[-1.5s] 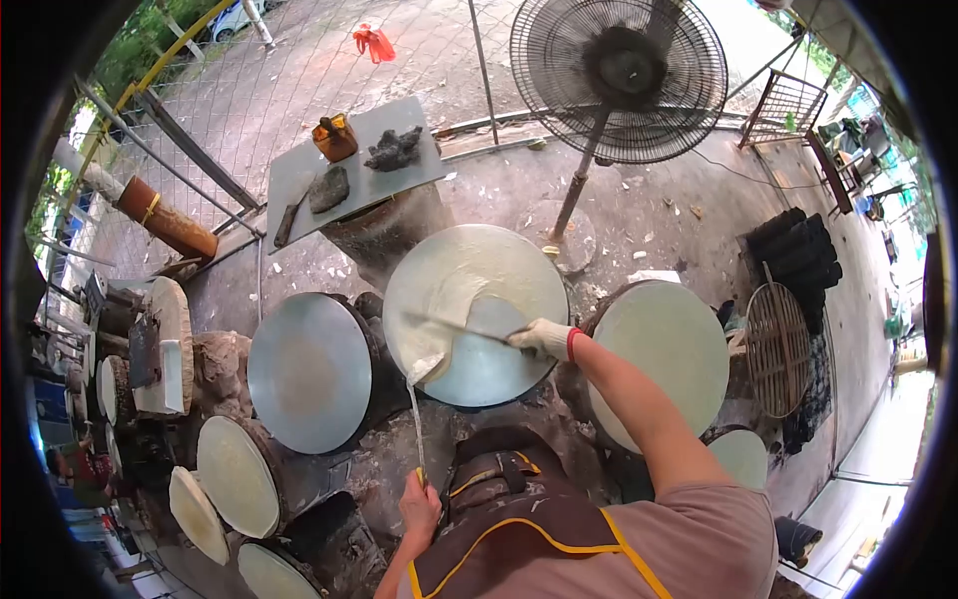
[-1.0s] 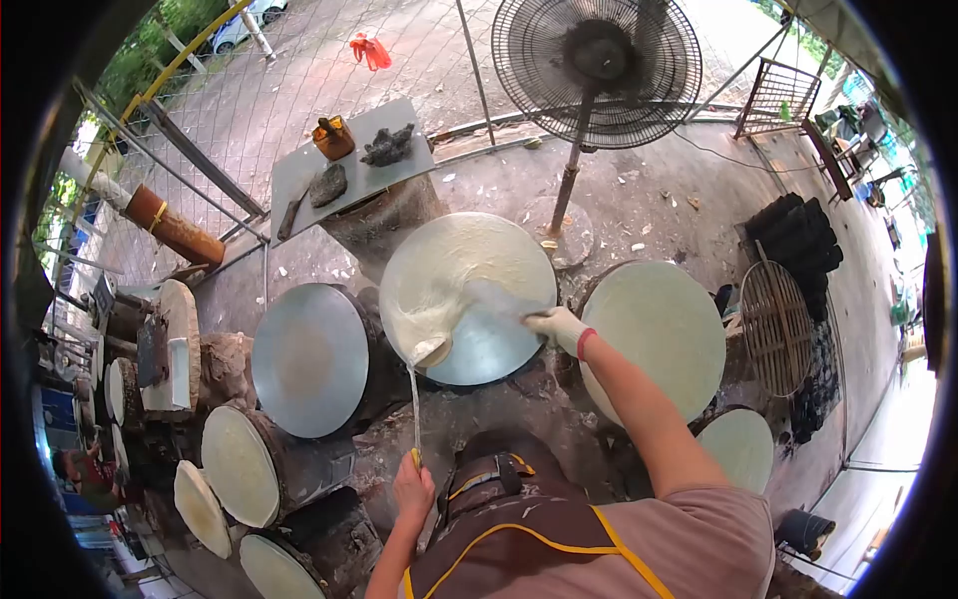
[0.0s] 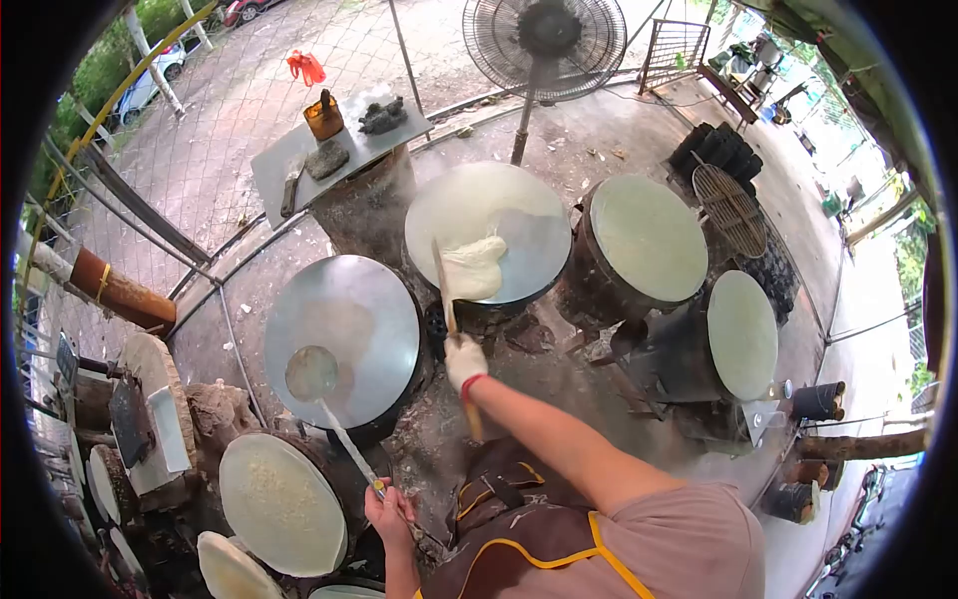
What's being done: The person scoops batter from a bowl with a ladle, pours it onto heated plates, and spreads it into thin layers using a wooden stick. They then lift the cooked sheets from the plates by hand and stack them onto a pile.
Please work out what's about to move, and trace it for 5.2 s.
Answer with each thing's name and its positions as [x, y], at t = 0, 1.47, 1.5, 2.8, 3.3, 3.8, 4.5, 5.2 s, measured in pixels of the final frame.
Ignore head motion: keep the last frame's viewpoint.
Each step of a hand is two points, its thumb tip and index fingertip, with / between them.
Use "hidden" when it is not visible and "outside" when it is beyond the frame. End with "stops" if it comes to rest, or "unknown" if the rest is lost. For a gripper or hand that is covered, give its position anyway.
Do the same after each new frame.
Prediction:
long-handled metal ladle: [341, 433] [543, 334] [543, 332] [537, 325] [511, 278] [522, 273] [347, 307] [282, 341]
flat wooden spreading stick: [455, 338] [587, 312] [589, 307] [568, 251] [593, 264] [575, 257] [437, 296] [357, 318]
left hand: [391, 488]/[387, 481] [581, 392]/[574, 386] [581, 390]/[574, 385] [554, 372]/[556, 369] [544, 319]/[535, 318] [548, 330]/[552, 324] [380, 351]/[374, 349] [300, 386]/[285, 372]
right hand: [452, 336]/[454, 339] [602, 314]/[596, 312] [606, 318]/[599, 315] [569, 253]/[561, 254] [603, 272]/[593, 272] [582, 267]/[576, 262] [448, 311]/[443, 301] [369, 328]/[372, 327]

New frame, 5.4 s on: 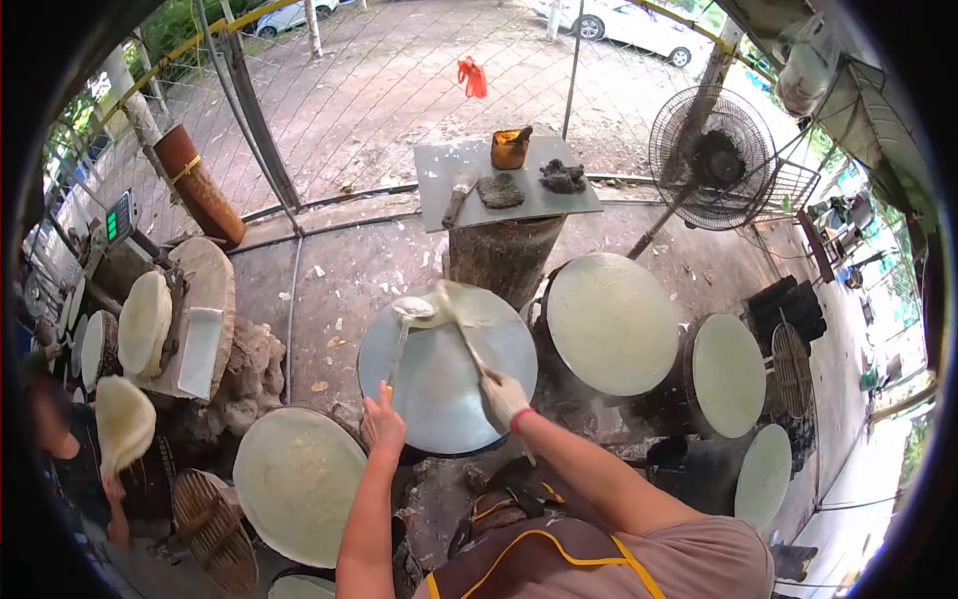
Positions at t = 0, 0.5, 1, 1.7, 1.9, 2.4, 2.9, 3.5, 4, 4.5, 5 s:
long-handled metal ladle: [398, 353] [377, 394] [362, 431] [373, 472] [427, 498] [450, 525] [473, 528] outside outside outside [551, 537]
flat wooden spreading stick: [481, 365] [485, 357] [462, 356] [453, 361] [494, 379] [515, 340] [497, 343] [444, 480] [482, 483] [514, 486] [554, 396]
left hand: [389, 411]/[381, 384] [372, 456]/[364, 428] [386, 478]/[379, 472] [432, 541]/[436, 517] [457, 546]/[462, 529] [487, 556]/[489, 541] [508, 563]/[511, 546] outside outside outside [589, 577]/[581, 562]
right hand: [485, 378]/[488, 374] [493, 368]/[490, 366] [473, 365]/[472, 359] [470, 359]/[466, 362] [516, 366]/[514, 373] [534, 334]/[529, 339] [511, 346]/[513, 352] [450, 491]/[444, 484] [475, 490]/[472, 486] [522, 500]/[519, 493] [560, 406]/[556, 406]

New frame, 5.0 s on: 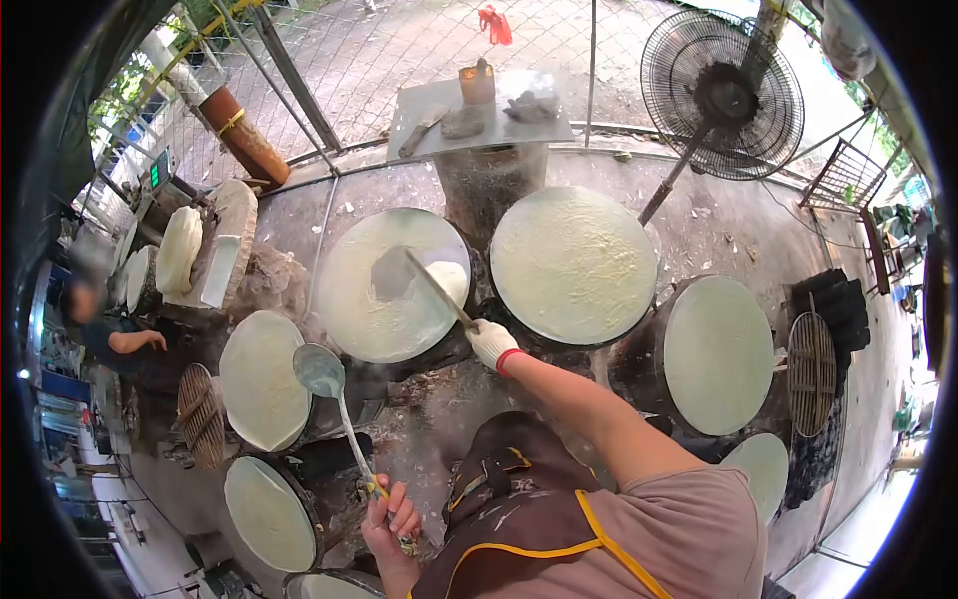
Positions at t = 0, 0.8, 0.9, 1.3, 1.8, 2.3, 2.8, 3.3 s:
long-handled metal ladle: [352, 437] [343, 433] [345, 436] [344, 424] [375, 417] [368, 360] [348, 385] [283, 553]
flat wooden spreading stick: [467, 322] [475, 297] [454, 317] [443, 288] [434, 298] [469, 322] [437, 353] [356, 428]
left hand: [375, 500]/[382, 483] [360, 486]/[362, 472] [357, 483]/[362, 471] [352, 468]/[355, 457] [382, 453]/[391, 450] [402, 385]/[400, 393] [360, 421]/[368, 417] [306, 571]/[305, 565]
right hand: [469, 333]/[472, 334] [471, 302]/[477, 295] [446, 322]/[448, 314] [445, 294]/[452, 289] [442, 301]/[441, 298] [474, 336]/[472, 333] [447, 355]/[443, 349] [352, 441]/[357, 437]

